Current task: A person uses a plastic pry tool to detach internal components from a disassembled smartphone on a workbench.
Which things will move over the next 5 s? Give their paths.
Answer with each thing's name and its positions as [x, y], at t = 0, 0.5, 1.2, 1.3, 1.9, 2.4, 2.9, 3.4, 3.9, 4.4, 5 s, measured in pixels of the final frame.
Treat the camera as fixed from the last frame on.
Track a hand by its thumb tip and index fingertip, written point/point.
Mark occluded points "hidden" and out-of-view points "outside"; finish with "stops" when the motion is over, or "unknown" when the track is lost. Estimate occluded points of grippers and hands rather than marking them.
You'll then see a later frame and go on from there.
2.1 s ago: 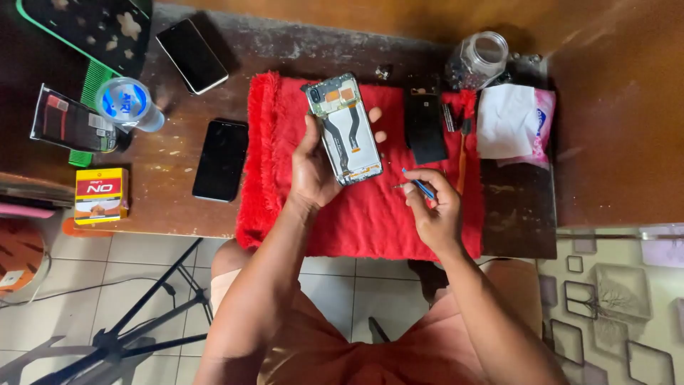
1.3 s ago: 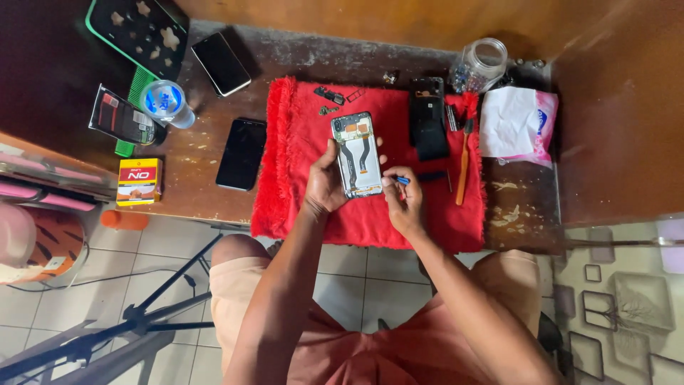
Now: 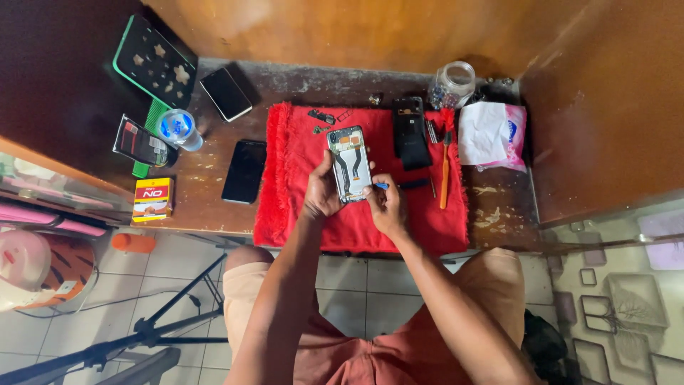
blue-handled precision screwdriver: [409, 184] [409, 184] [409, 184] [409, 184] [409, 184] [409, 184] [409, 184] [409, 184] [406, 181] [407, 169] [387, 168]
left hand: [328, 146]/[362, 153] [326, 144]/[361, 149] [327, 145]/[361, 150] [326, 143]/[361, 150] [324, 141]/[359, 146] [324, 143]/[360, 148] [312, 149]/[351, 146] [313, 152]/[351, 147] [316, 152]/[354, 149] [321, 148]/[355, 148] [355, 170]/[357, 155]
right hand: [365, 188]/[370, 183] [374, 186]/[372, 184] [372, 190]/[371, 187] [372, 189]/[372, 186] [371, 186]/[371, 183] [368, 188]/[368, 185] [377, 182]/[370, 181] [416, 185]/[408, 181] [414, 184]/[412, 174] [411, 176]/[410, 166] [375, 168]/[378, 161]

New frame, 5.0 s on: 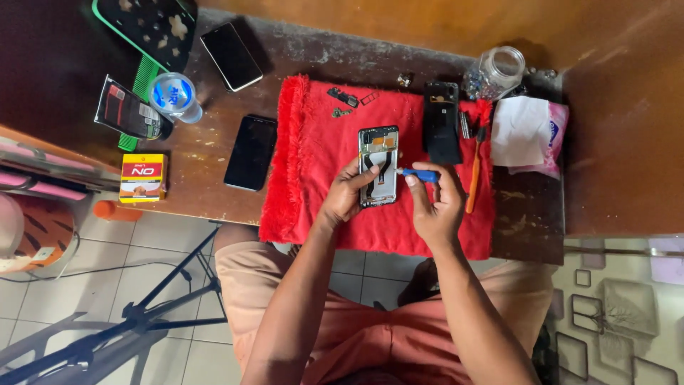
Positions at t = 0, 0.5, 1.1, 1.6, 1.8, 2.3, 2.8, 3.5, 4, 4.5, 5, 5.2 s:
blue-handled precision screwdriver: [421, 174] [417, 161] [412, 160] [414, 160] [414, 159] [416, 155] [412, 158] [409, 159] [416, 161] stops
left hand: [381, 169]/[382, 152] [384, 172]/[387, 154] [386, 174]/[388, 155] [384, 175]/[387, 157] [384, 173]/[387, 156] [386, 174]/[388, 157] [385, 175]/[387, 155] [393, 179]/[393, 163] stops
right hand: [409, 174]/[413, 166] [413, 162]/[416, 153] [411, 160]/[412, 151] [412, 160]/[416, 151] [412, 159]/[416, 151] [410, 156]/[415, 149] [403, 157]/[409, 148] [413, 156]/[408, 159] [406, 164]/[404, 155] [405, 162]/[404, 159] [411, 158]/[416, 151] [407, 160]/[416, 153]

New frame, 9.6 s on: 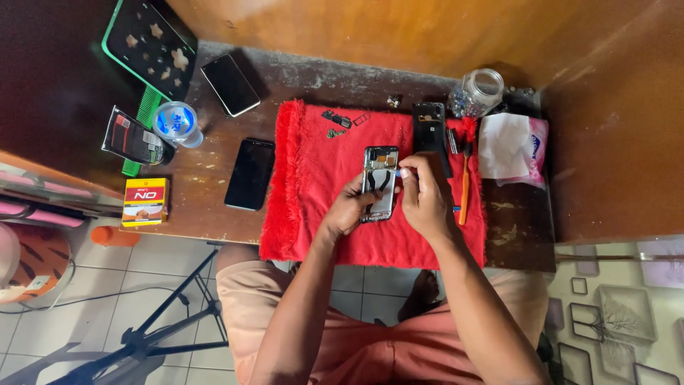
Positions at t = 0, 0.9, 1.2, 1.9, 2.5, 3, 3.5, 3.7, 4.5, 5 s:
opened smartphone with exposed flex cables: [378, 184] [379, 183] [379, 184] [373, 181] [375, 181] [375, 182] [375, 182] [375, 182] [338, 171] [339, 172]
blue-handled precision screwdriver: [404, 173] [409, 177] [410, 175] [412, 174] [410, 176] [410, 176] [410, 176] [410, 176] [402, 145] [391, 137]
left hand: [390, 197]/[390, 178] [385, 195]/[385, 178] [384, 196]/[384, 179] [386, 192]/[383, 172] [383, 194]/[381, 173] [384, 196]/[382, 176] [383, 195]/[381, 175] [384, 196]/[383, 175] [342, 174]/[333, 151] [345, 172]/[337, 151]
right hand: [410, 167]/[403, 162] [393, 171]/[401, 162] [401, 171]/[406, 161] [406, 168]/[404, 162] [401, 168]/[398, 168] [401, 168]/[398, 168] [402, 169]/[399, 170] [403, 169]/[398, 170] [399, 143]/[404, 136] [385, 156]/[375, 142]

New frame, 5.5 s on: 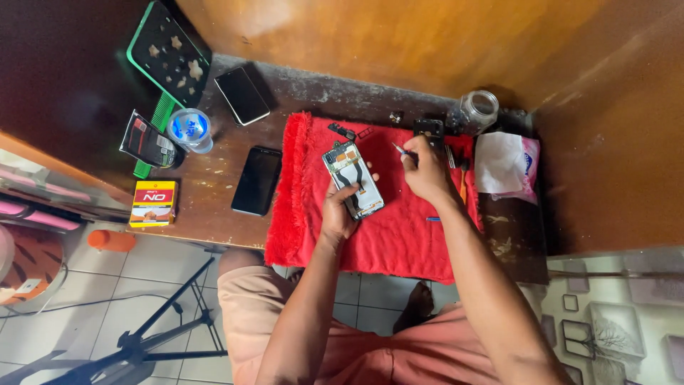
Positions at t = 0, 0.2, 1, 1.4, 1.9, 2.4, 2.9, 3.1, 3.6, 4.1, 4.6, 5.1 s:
opened smartphone with exposed flex cables: [353, 180] [358, 181] [365, 183] stops
blue-handled precision screwdriver: [406, 154] [411, 164] [401, 178] stops
left hand: [361, 186]/[354, 164] [367, 189]/[362, 167] [375, 191]/[370, 180] [381, 191]/[375, 184] [382, 192]/[377, 188] [381, 192]/[375, 185] [378, 195]/[374, 182] [378, 195]/[375, 182] [381, 193]/[376, 180] stops
right hand: [404, 159]/[406, 149] [412, 161]/[412, 156] [393, 179]/[395, 171] [391, 179]/[392, 171] [392, 179]/[389, 173] [397, 178]/[398, 171] [400, 178]/[399, 170] [393, 181]/[399, 168] [403, 177]/[405, 166] stops

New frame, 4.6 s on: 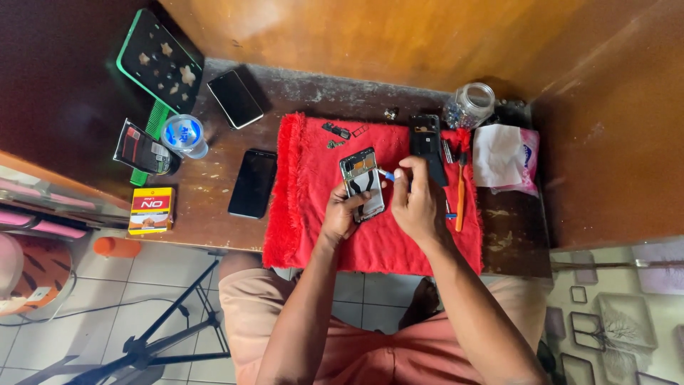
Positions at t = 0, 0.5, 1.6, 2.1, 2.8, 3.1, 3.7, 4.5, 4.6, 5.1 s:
right hand: [399, 174]/[400, 166] [394, 174]/[398, 166] [400, 173]/[399, 166] [397, 176]/[398, 168] [391, 178]/[397, 165] [396, 170]/[399, 162] [383, 177]/[394, 163] [394, 174]/[399, 166] [395, 176]/[400, 165] [388, 179]/[392, 166]

